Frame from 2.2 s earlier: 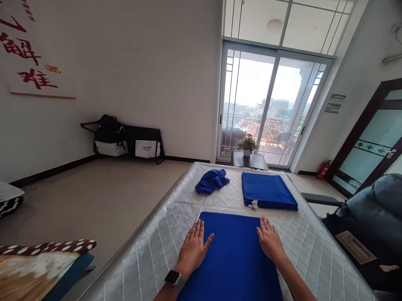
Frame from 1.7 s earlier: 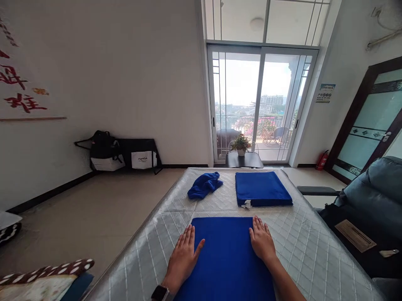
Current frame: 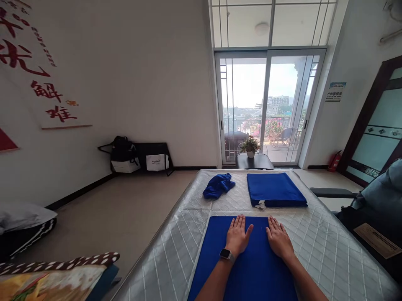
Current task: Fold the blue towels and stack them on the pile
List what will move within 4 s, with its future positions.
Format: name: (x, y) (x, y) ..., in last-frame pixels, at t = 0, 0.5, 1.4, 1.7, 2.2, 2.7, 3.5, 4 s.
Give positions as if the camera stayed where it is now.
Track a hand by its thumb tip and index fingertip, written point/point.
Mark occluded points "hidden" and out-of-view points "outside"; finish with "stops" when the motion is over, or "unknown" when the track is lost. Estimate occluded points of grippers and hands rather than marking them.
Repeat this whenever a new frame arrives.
left hand: (252, 227)/(246, 216) (224, 223)/(217, 214) (224, 224)/(217, 214) (265, 238)/(260, 222) (264, 248)/(256, 231) (219, 246)/(211, 233) (227, 249)/(218, 230) (275, 280)/(271, 252)
right hand: (268, 230)/(269, 218) (268, 230)/(268, 218) (270, 241)/(273, 228) stops

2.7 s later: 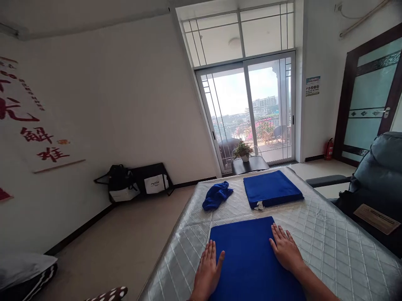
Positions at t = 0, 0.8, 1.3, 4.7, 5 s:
left hand: (222, 255)/(214, 243) (230, 256)/(219, 239) (279, 277)/(272, 250) unknown

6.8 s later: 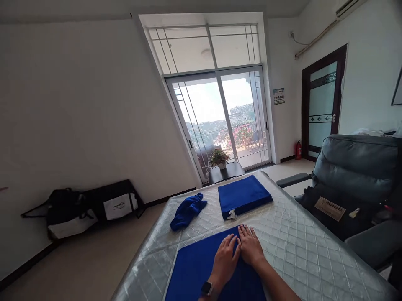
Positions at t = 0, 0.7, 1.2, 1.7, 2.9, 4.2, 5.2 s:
folded blue towel: (212, 273) (215, 272) (213, 273) (213, 270) (214, 285) (211, 284) (207, 283)
left hand: (238, 248)/(236, 238) (193, 265)/(194, 252) (189, 263)/(184, 253) (187, 264)/(183, 252) (186, 279)/(181, 263) (228, 294)/(222, 267) outside/(206, 286)
right hand: (239, 240)/(238, 228) (238, 240)/(238, 227) (237, 240)/(237, 227) (238, 252)/(240, 236) (238, 251)/(241, 236) (241, 274)/(243, 254) outside/(250, 278)

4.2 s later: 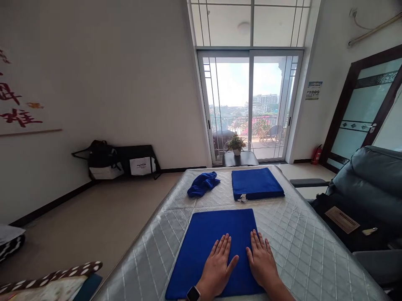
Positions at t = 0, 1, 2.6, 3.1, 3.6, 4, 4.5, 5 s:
left hand: (234, 260)/(232, 238) (221, 274)/(217, 248) (186, 297)/(181, 270) (241, 258)/(239, 236) (203, 246)/(196, 231) (194, 247)/(188, 233) (192, 247)/(188, 232) (248, 232)/(246, 219)
right hand: (248, 249)/(250, 234) (250, 274)/(254, 254) (249, 241)/(251, 227) (250, 241)/(252, 227) (249, 241)/(252, 226) (250, 235)/(251, 222) (246, 220)/(249, 210) (248, 222)/(248, 211)

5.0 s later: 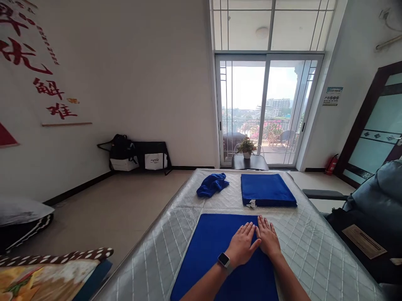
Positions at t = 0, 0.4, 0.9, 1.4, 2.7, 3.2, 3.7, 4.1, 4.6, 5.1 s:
left hand: (259, 242)/(256, 227) (240, 228)/(237, 217) (213, 225)/(207, 215) (211, 225)/(207, 215) (231, 225)/(228, 215) (214, 223)/(207, 214) (214, 223)/(207, 214) (241, 229)/(238, 220) (244, 230)/(239, 219) (210, 228)/(204, 219)

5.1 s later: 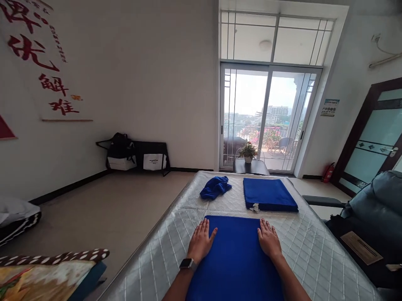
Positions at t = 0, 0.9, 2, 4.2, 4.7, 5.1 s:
left hand: (215, 231)/(208, 221) (216, 230)/(209, 218) (214, 249)/(212, 235) unknown
right hand: (260, 231)/(261, 220) (258, 247)/(262, 234) (260, 248)/(263, 235) unknown

